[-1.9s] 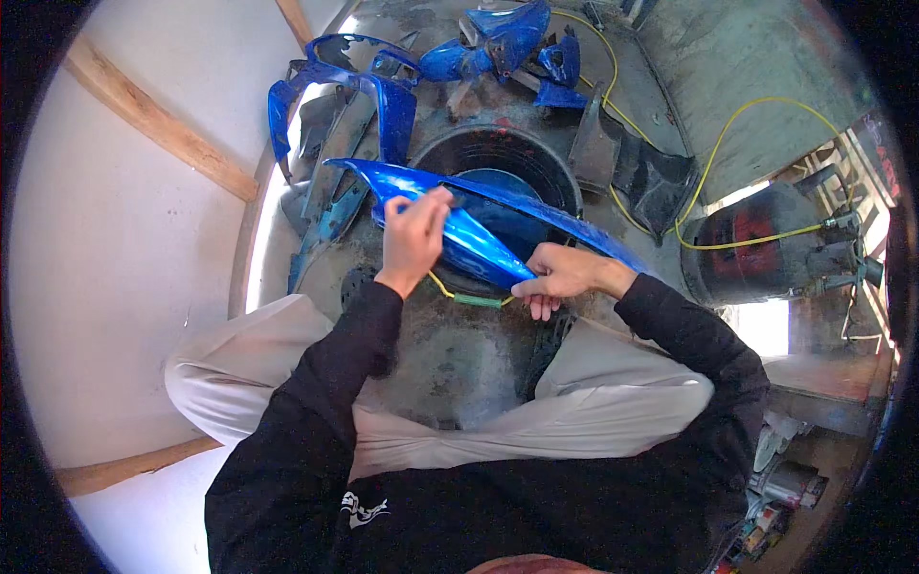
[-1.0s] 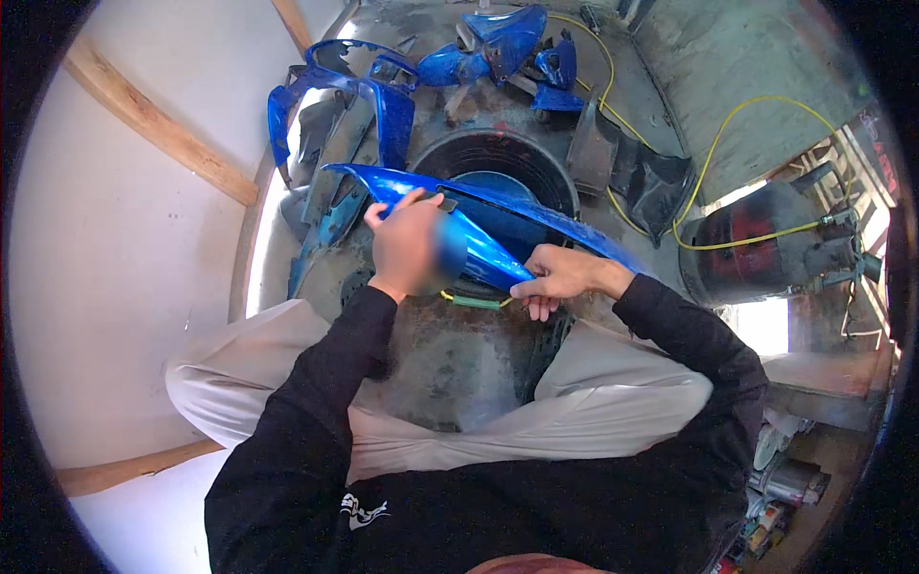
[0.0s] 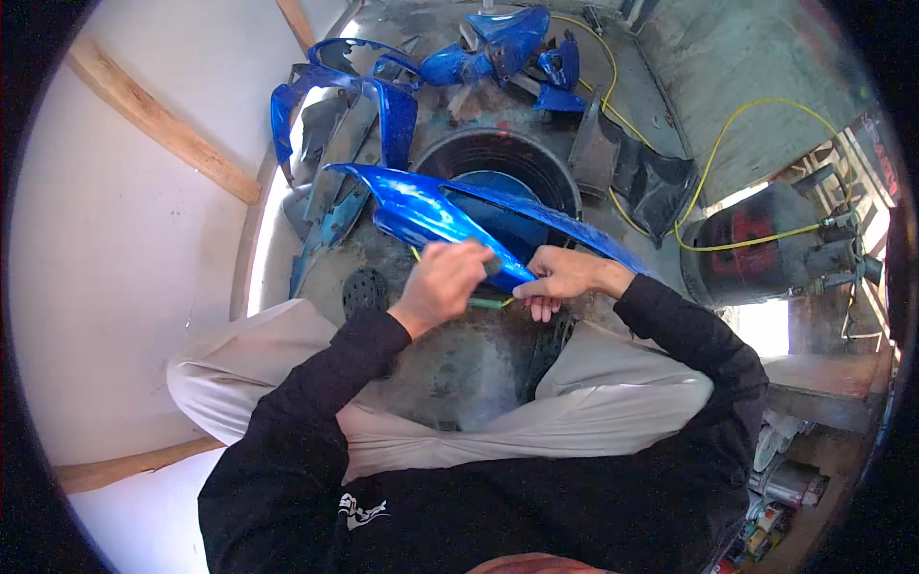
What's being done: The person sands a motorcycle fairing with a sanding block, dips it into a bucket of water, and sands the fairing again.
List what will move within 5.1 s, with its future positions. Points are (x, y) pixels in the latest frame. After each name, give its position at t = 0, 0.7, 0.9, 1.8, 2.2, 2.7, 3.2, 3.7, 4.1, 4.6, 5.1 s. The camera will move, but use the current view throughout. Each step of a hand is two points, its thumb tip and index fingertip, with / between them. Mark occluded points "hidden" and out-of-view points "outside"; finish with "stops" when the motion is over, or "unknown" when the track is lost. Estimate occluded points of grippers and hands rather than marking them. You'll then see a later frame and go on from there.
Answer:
long blue motorcycle side fairing: (459, 224) (458, 224) (459, 222) (454, 201) (449, 196) (461, 201) (473, 219) (460, 205) (462, 217) (458, 203) (457, 205)
small dark sanding block: (490, 265) (413, 202) (521, 278) (426, 194) (421, 174) (432, 178) (450, 196) (497, 241) (454, 193) (487, 233) (482, 232)
left hand: (477, 270)/(484, 264) (417, 213)/(417, 197) (507, 298)/(519, 288) (415, 206)/(417, 195) (417, 190)/(417, 179) (430, 194)/(430, 183) (447, 211)/(450, 197) (482, 251)/(493, 237) (447, 206)/(457, 193) (478, 250)/(486, 238) (468, 246)/(480, 230)
right hand: (515, 291)/(529, 303) (518, 289)/(532, 301) (526, 296)/(534, 305) (512, 293)/(539, 319) (508, 294)/(540, 318) (517, 287)/(527, 281) (554, 250)/(535, 239) (548, 251)/(535, 247) (546, 258)/(534, 246) (571, 273)/(537, 233) (564, 272)/(530, 232)

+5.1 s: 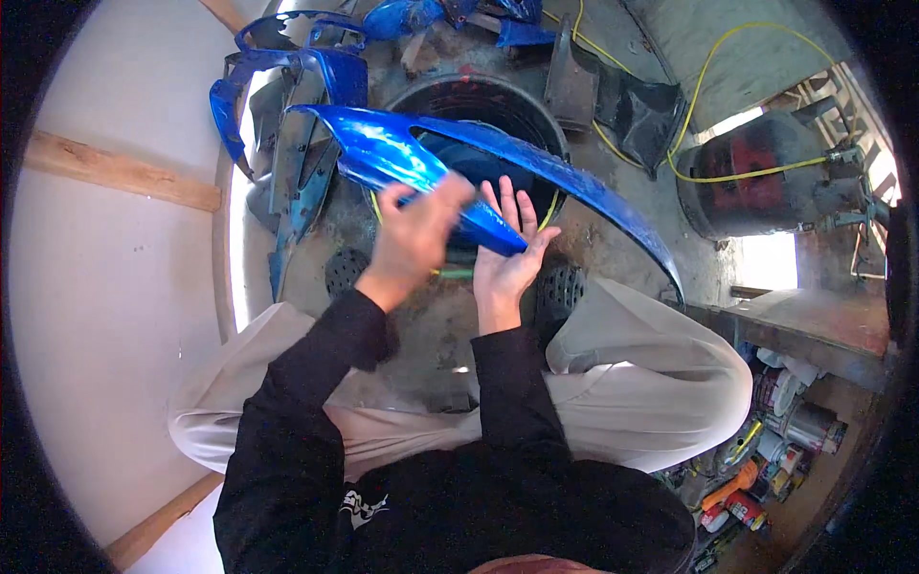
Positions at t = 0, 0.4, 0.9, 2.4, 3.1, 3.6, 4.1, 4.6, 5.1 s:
small dark sanding block: (465, 195) (467, 190) (456, 195) (431, 159) (520, 249) (507, 234) (499, 219) (520, 247) (484, 213)
left hand: (451, 214)/(462, 193) (454, 206)/(462, 188) (444, 214)/(455, 193) (418, 173)/(432, 155) (500, 268)/(510, 254) (491, 247)/(502, 230) (482, 236)/(486, 217) (496, 255)/(509, 235) (472, 223)/(481, 206)

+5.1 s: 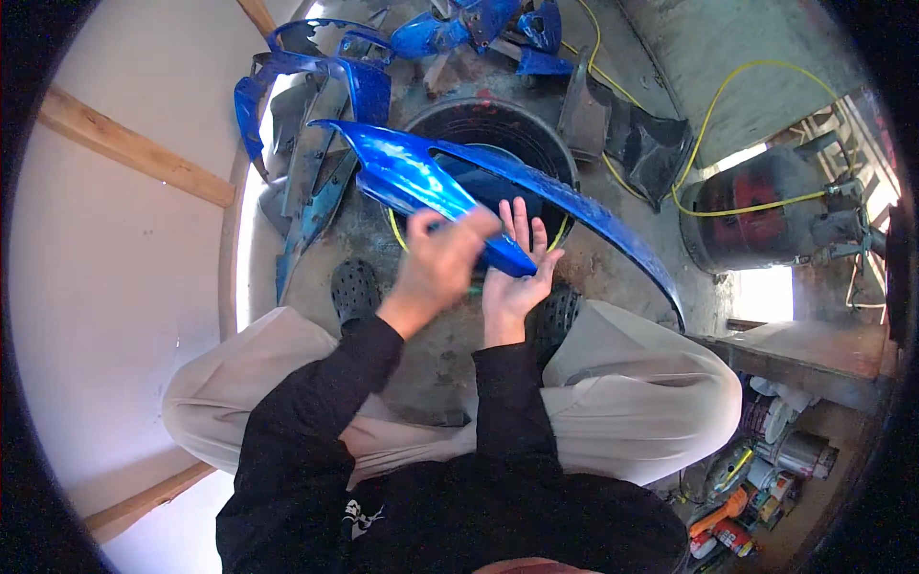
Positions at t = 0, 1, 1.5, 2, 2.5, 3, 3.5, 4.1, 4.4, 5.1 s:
long blue motorcycle side fairing: (447, 192) (456, 199) (441, 187) (445, 188) (446, 193) (440, 189) (459, 206) (453, 197) (449, 202) (451, 192)
small dark sanding block: (491, 230) (438, 182) (467, 210) (484, 217) (514, 258) (522, 266) (448, 189) (522, 252) (432, 173) (490, 222)
left hand: (480, 239)/(489, 223) (425, 191)/(438, 179) (463, 223)/(468, 216) (475, 230)/(482, 218) (493, 263)/(504, 250) (498, 268)/(512, 257) (443, 204)/(452, 186) (498, 258)/(502, 228) (424, 189)/(420, 171) (484, 238)/(487, 212)

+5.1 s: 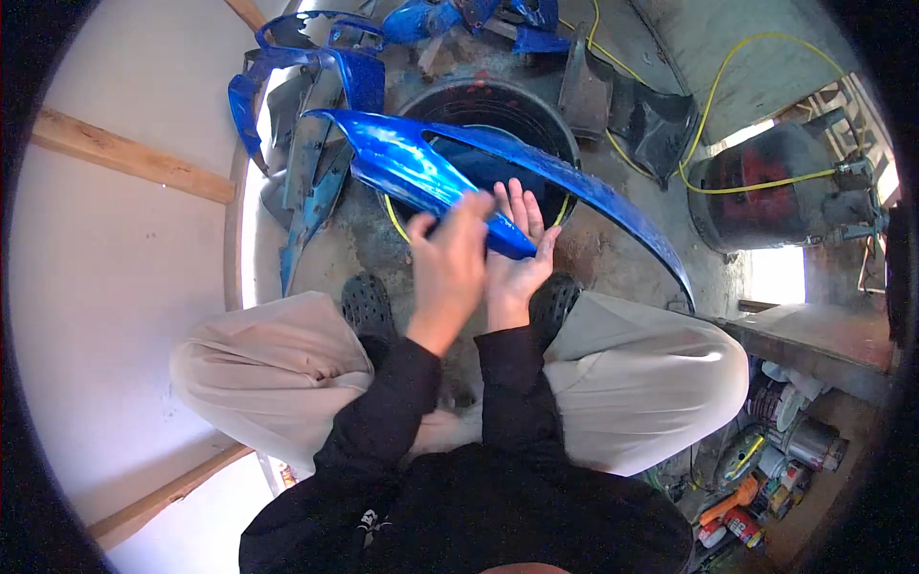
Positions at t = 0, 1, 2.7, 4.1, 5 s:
small dark sanding block: (485, 207) (420, 153) (443, 181) (472, 191) (369, 124)
left hand: (480, 223)/(482, 197) (415, 170)/(416, 149) (434, 195)/(439, 172) (447, 195)/(463, 179) (373, 127)/(379, 125)
right hand: (567, 224)/(524, 184) (559, 221)/(518, 183) (563, 225)/(521, 186) (579, 229)/(540, 198) (574, 229)/(533, 205)

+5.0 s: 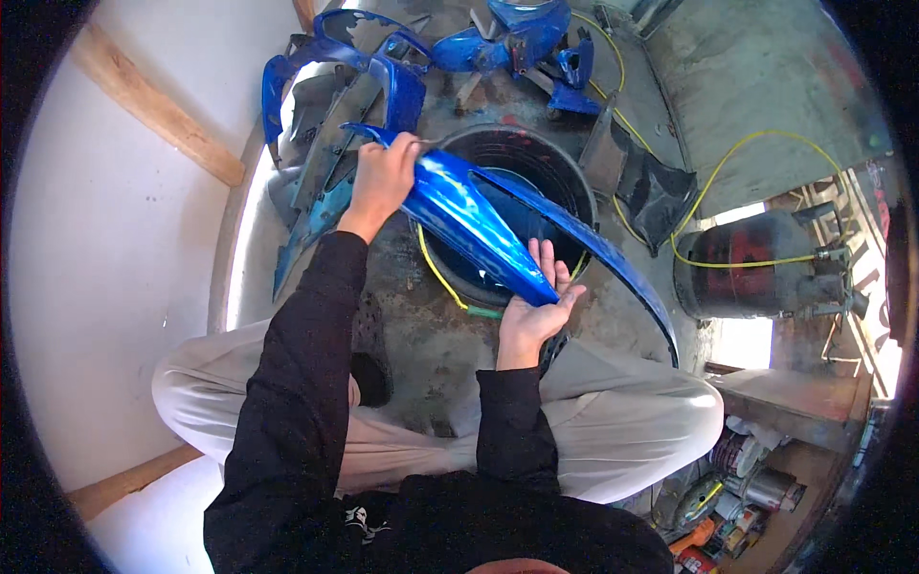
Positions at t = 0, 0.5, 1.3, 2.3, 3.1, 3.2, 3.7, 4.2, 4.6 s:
long blue motorcycle side fairing: (474, 208) (479, 213) (476, 214) (468, 186) (479, 207) (482, 217) stops
small dark sanding block: (422, 146) (460, 180) (514, 257) (500, 215) (530, 263) (471, 188) (472, 218) (546, 286) (496, 236)
left hand: (426, 151)/(431, 150) (444, 181)/(448, 174) (498, 267)/(510, 250) (483, 218)/(494, 212) (504, 260)/(516, 250) (467, 213)/(477, 201) (480, 244)/(487, 228) (532, 287)/(538, 272) (503, 269)/(509, 254)

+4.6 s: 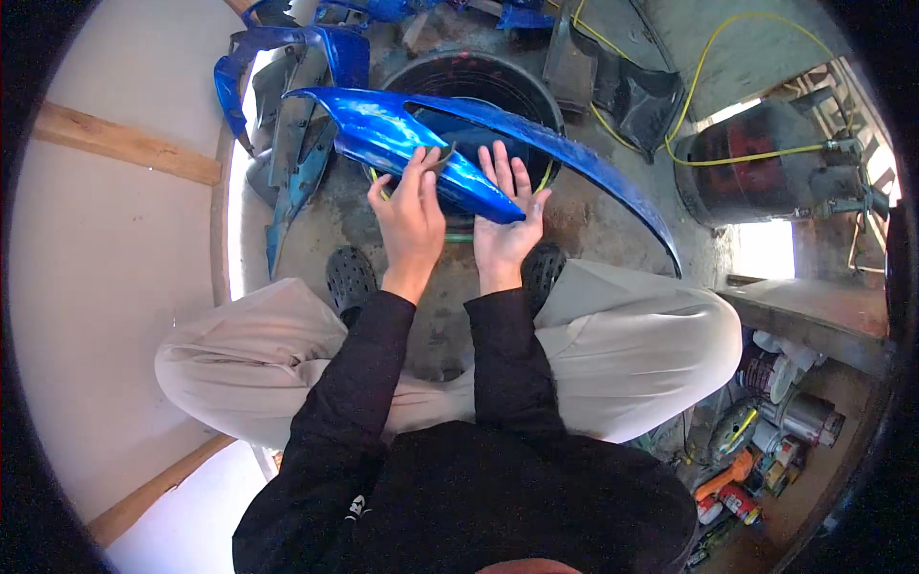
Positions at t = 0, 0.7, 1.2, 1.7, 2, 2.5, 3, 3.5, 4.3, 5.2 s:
small dark sanding block: (441, 156) (528, 222) (457, 156) (483, 193) (497, 205) (438, 165) (458, 178) (381, 126) (302, 96) (398, 122)
left hand: (455, 188)/(460, 172) (501, 224)/(508, 200) (454, 183)/(462, 159) (467, 203)/(471, 180) (473, 210)/(480, 184) (436, 183)/(433, 156) (451, 193)/(454, 164) (368, 126)/(369, 114) (297, 103)/(304, 95) (387, 146)/(404, 127)

